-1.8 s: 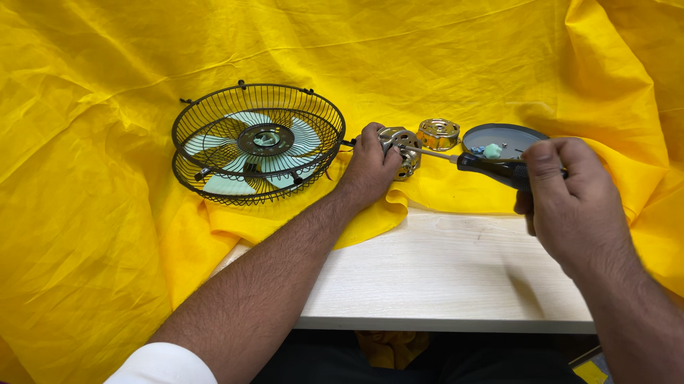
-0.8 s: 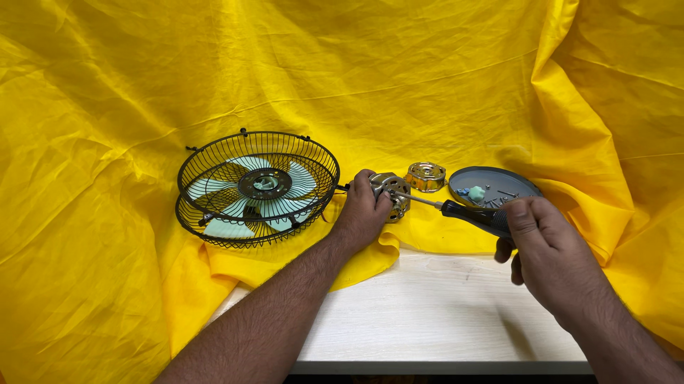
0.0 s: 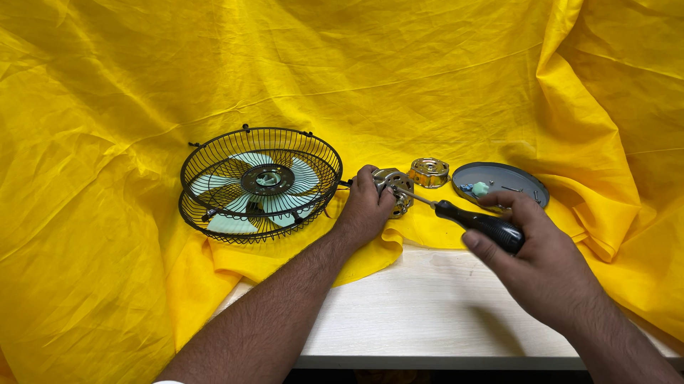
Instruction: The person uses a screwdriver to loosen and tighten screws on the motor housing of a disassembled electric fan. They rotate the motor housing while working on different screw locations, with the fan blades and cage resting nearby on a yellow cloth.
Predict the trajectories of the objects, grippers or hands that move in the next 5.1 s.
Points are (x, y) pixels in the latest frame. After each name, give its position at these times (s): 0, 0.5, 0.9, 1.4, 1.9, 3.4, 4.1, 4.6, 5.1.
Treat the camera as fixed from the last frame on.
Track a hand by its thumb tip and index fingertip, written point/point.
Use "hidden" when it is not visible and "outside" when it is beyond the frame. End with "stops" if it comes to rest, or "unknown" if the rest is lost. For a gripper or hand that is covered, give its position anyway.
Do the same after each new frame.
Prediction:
black-handled screwdriver: (449, 210) (451, 211) (454, 205) (453, 205) (455, 198) (457, 196) (450, 204) stops
right hand: (476, 243)/(493, 214) (478, 241)/(493, 207) (480, 237)/(486, 204) (477, 230)/(488, 195) (485, 217)/(496, 190) (497, 221)/(502, 193) (463, 223)/(478, 182) (479, 226)/(487, 191) (475, 222)/(486, 180)

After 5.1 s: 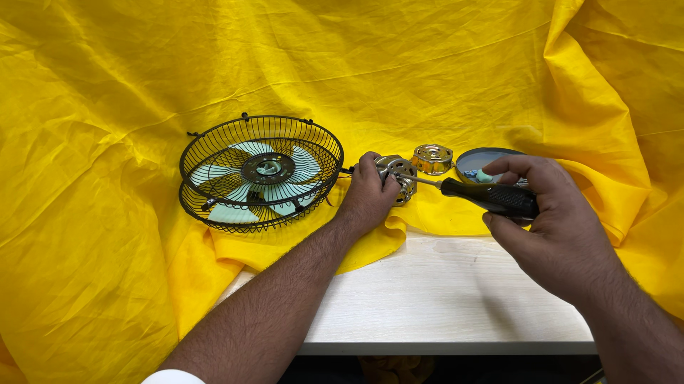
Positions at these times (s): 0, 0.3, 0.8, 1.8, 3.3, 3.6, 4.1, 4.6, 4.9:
right hand: (478, 209)/(488, 167) (510, 179)/(518, 184) (491, 199)/(508, 179) (479, 209)/(495, 165) (476, 212)/(490, 162) (503, 179)/(499, 174) (500, 188)/(509, 178) (494, 189)/(499, 181) (472, 217)/(474, 186)

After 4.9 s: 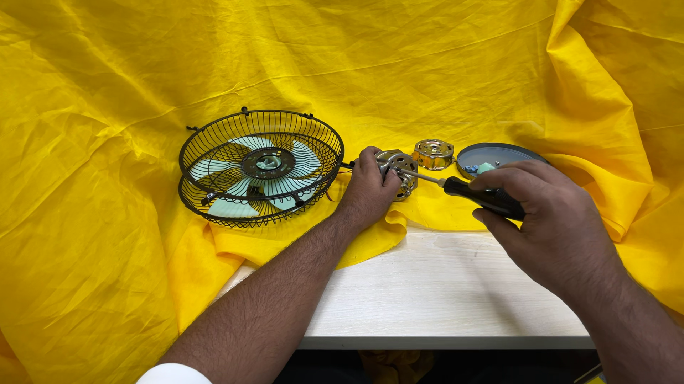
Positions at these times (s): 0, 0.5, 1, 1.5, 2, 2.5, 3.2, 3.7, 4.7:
black-handled screwdriver: (457, 187) (458, 196) (490, 188) (450, 191) hidden hidden (481, 201) stops
right hand: (476, 214)/(479, 182) (483, 202)/(487, 208) (512, 210)/(524, 193) (451, 213)/(459, 193) (396, 185)/(411, 183) (403, 182)/(404, 183) (402, 181)/(406, 183) (404, 177)/(416, 174) (407, 176)/(414, 169)

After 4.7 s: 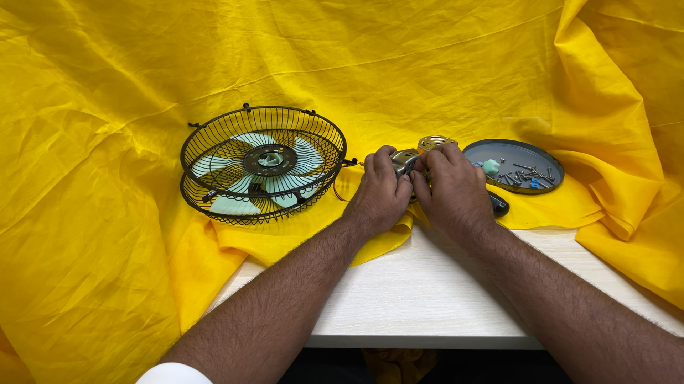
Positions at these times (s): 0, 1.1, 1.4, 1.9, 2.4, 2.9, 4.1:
black-handled screwdriver: (495, 203) (495, 203) (495, 203) (495, 203) (495, 203) (470, 179) (485, 213)
left hand: (406, 177)/(388, 151) (408, 176)/(389, 149) (404, 171)/(383, 148) (402, 168)/(381, 148) (403, 169)/(382, 148) (398, 169)/(386, 144) (396, 166)/(385, 145)
right hand: (416, 175)/(424, 168) (417, 176)/(427, 169) (424, 174)/(435, 169) (421, 193)/(432, 191) (467, 182)/(481, 168) (490, 189)/(500, 174) (522, 232)/(516, 220)

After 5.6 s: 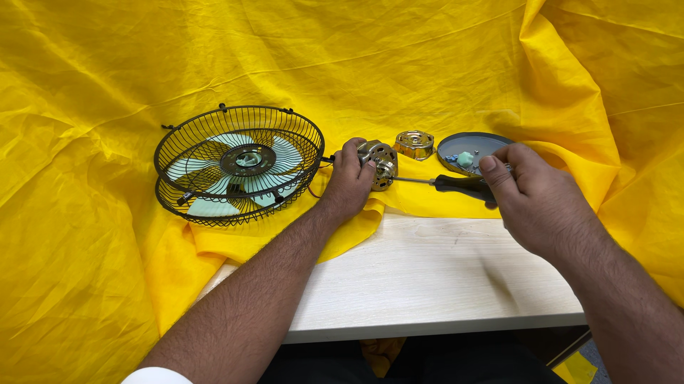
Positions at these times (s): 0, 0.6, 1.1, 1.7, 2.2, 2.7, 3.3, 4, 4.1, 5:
right hand: (487, 168)/(495, 172) (472, 185)/(482, 154) (459, 193)/(479, 150) (483, 191)/(496, 179) (467, 203)/(489, 157) (477, 180)/(498, 158) (470, 182)/(499, 158) (477, 182)/(490, 154) (461, 189)/(481, 146) (463, 193)/(480, 150)

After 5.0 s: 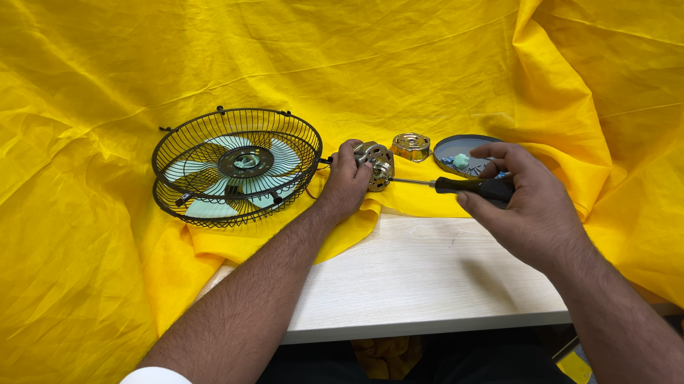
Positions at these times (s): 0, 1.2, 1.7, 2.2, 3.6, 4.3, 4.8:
black-handled screwdriver: (450, 186) (471, 190) (467, 195) (466, 194) (452, 191) hidden hidden
right hand: (456, 194)/(473, 152) (503, 183)/(513, 174) (491, 192)/(501, 185) (485, 193)/(495, 184) (463, 205)/(463, 192) (397, 170)/(407, 166) (390, 171)/(410, 165)

